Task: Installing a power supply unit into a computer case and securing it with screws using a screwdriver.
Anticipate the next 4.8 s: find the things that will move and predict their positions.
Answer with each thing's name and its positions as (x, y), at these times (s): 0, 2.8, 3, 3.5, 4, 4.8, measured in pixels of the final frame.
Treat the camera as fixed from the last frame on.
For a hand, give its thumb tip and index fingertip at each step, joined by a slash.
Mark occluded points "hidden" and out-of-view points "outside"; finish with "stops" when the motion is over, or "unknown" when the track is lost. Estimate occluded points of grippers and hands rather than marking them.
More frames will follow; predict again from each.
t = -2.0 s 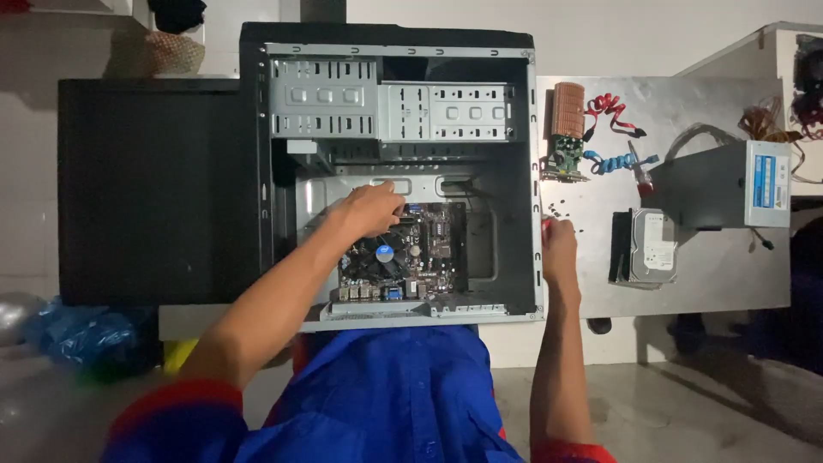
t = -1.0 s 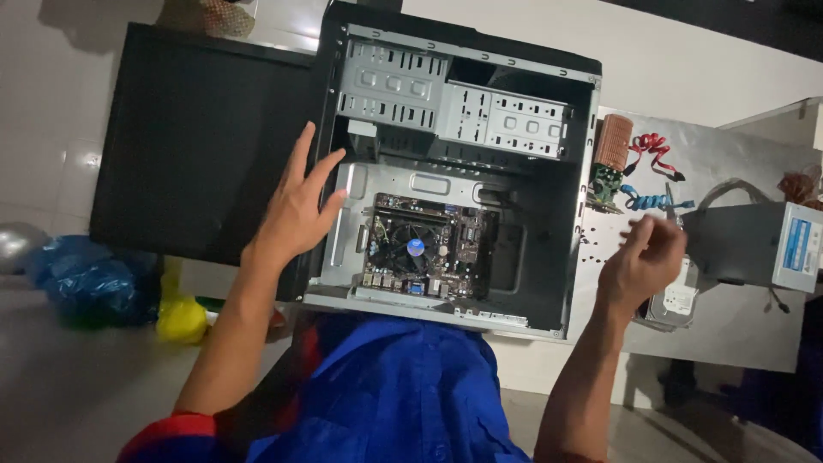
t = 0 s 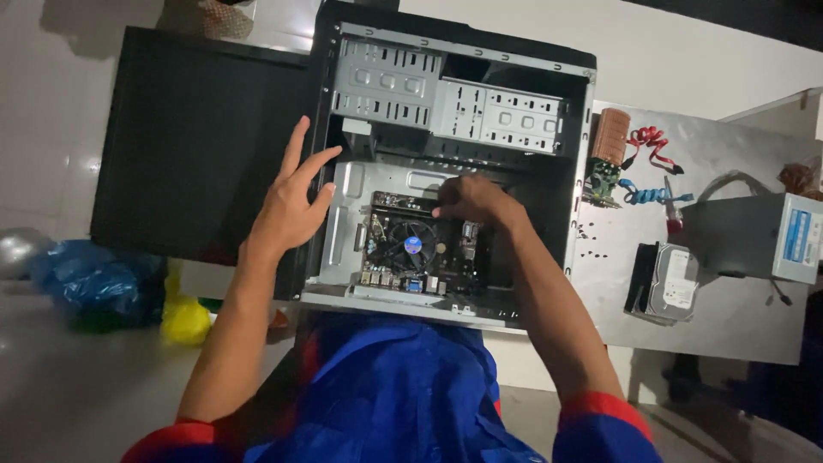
grey power supply unit with cables: (759, 235) outside (690, 21) (472, 94) (454, 91) (525, 98)
left hand: (328, 187)/(343, 150) (359, 183)/(360, 144) (402, 171)/(402, 121) (402, 120)/(398, 49) (366, 116)/(376, 68) (300, 73)/(324, 54)
right hand: (432, 215)/(438, 199) (805, 88)/outside (657, 99)/(822, 2) (453, 160)/(483, 123) (519, 172)/(532, 100) (532, 142)/(567, 90)

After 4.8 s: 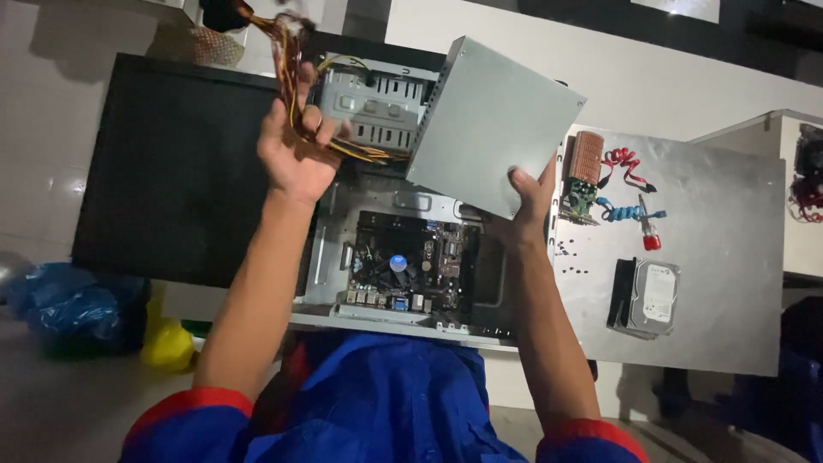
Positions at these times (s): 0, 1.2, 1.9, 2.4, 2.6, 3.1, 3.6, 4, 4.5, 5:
grey power supply unit with cables: (494, 126) (472, 143) (509, 122) (422, 156) (399, 208) (377, 232) (348, 262) (337, 265) (330, 264) (321, 262)
left hand: (281, 102)/(305, 84) (289, 99)/(316, 105) (251, 121)/(326, 71) (342, 105)/(358, 81) (338, 114)/(364, 89) (340, 145)/(336, 102) (300, 160)/(288, 133) (313, 223)/(286, 163) (314, 236)/(286, 171) (301, 234)/(282, 169)
right hand: (503, 167)/(535, 117) (485, 190)/(547, 127) (519, 188)/(532, 135) (513, 213)/(502, 157) (480, 236)/(479, 134) (406, 225)/(432, 181) (350, 260)/(391, 211) (322, 259)/(369, 214) (314, 251)/(352, 221) (311, 249)/(324, 215)

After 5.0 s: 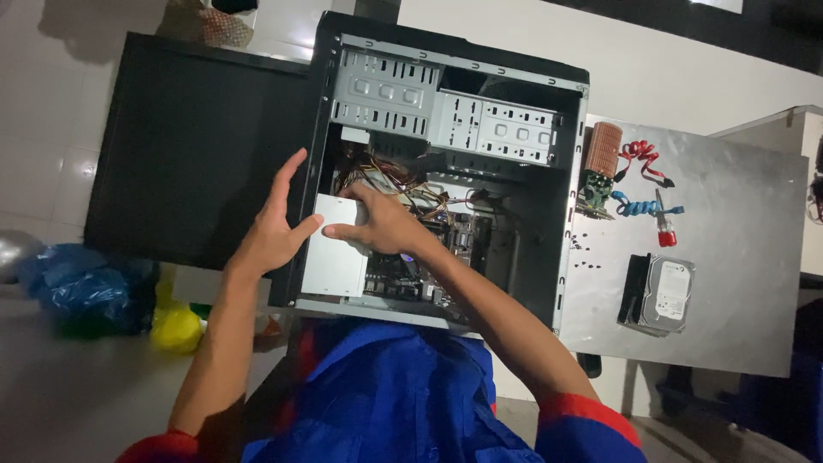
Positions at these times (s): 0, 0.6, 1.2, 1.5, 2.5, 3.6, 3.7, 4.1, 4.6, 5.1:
grey power supply unit with cables: (337, 248) (336, 248) (336, 249) (328, 251) (326, 257) (325, 265) (325, 267) (322, 263) stops
left hand: (318, 219)/(300, 153) (314, 222)/(305, 160) (319, 223)/(306, 164) (315, 226)/(314, 169) (308, 204)/(321, 175) (323, 209)/(326, 212) (324, 209)/(327, 211) (324, 205)/(324, 213) (322, 204)/(326, 210) (325, 205)/(330, 208)
right hand: (328, 234)/(340, 201) (326, 233)/(338, 202) (327, 234)/(339, 205) (321, 225)/(329, 202) (330, 224)/(322, 208) (335, 234)/(337, 213) (333, 240)/(336, 211) (328, 240)/(335, 214) (330, 238)/(338, 216) (332, 241)/(341, 206)

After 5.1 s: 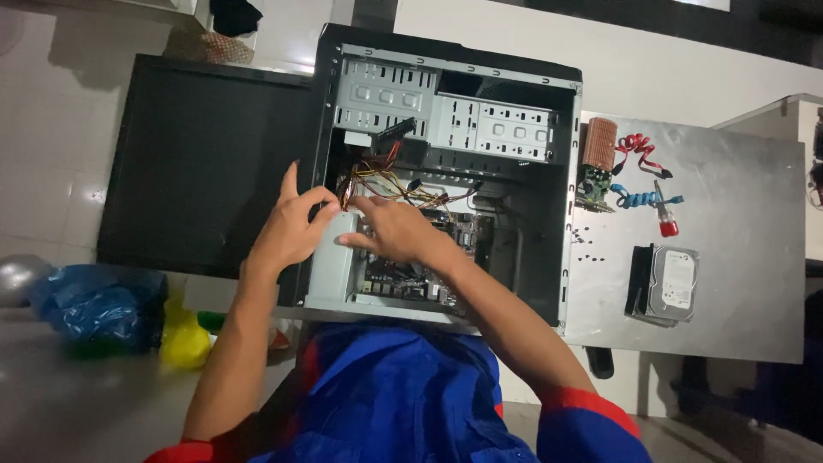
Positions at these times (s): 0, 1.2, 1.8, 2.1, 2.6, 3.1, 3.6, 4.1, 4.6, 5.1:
grey power supply unit with cables: (334, 257) (337, 258) (335, 260) (337, 255) (341, 244) (344, 238) stops
left hand: (334, 206)/(339, 209) (303, 287)/(293, 273) (305, 290)/(299, 296) (304, 288)/(299, 289) (313, 286)/(301, 263) (319, 284)/(301, 265) (315, 287)/(302, 264) (300, 266)/(295, 254) (321, 285)/(314, 270) (300, 315)/(276, 252)
right hand: (342, 241)/(348, 208) (337, 245)/(346, 213) (330, 252)/(346, 220) (327, 247)/(338, 209) (341, 237)/(349, 196) (350, 234)/(355, 193) (350, 233)/(355, 193) (351, 230)/(352, 192) stops

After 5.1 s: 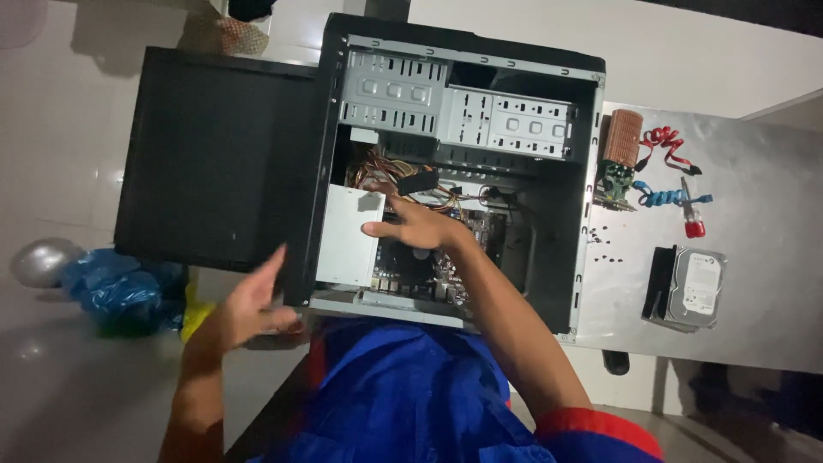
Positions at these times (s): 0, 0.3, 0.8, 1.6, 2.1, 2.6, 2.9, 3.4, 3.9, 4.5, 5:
grey power supply unit with cables: (350, 237) (350, 234) (353, 234) (373, 236) (381, 241) (420, 240) (430, 236) (391, 262) (371, 238) (365, 217) (363, 204)
left hand: (303, 313)/(281, 248) (332, 244)/(292, 207) (348, 241)/(294, 207) (341, 238)/(295, 207) (341, 231)/(296, 196) (365, 274)/(332, 206) (381, 286)/(369, 189) (358, 329)/(354, 214) (348, 298)/(322, 197) (358, 263)/(312, 191) (363, 251)/(303, 184)
right hand: (359, 233)/(364, 196) (360, 230)/(359, 194) (358, 231)/(355, 195) (378, 232)/(375, 194) (378, 214)/(401, 192) (478, 220)/(458, 180) (528, 211)/(469, 179) (537, 180)/(471, 116) (549, 111)/(497, 99) (522, 12)/(489, 34) (480, 91)/(436, 145)

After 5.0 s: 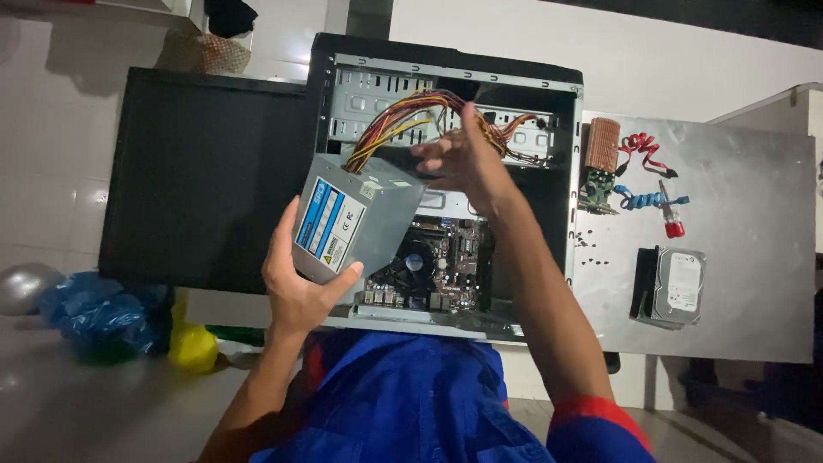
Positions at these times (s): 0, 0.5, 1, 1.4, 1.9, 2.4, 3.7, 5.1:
grey power supply unit with cables: (356, 219) (366, 236) (359, 247) (351, 248) (344, 249) (344, 250) (331, 273) (341, 271)
left hand: (357, 265)/(296, 202) (383, 275)/(320, 217) (360, 277)/(326, 239) (353, 272)/(319, 238) (324, 258)/(286, 212) (324, 256)/(286, 215) (323, 243)/(285, 199) (329, 241)/(334, 226)
right hand: (466, 106)/(425, 158) (375, 222)/(391, 186) (361, 210)/(363, 208) (354, 211)/(361, 213) (354, 206)/(363, 211) (340, 218)/(362, 209) (332, 243)/(329, 232) (553, 269)/(557, 254)

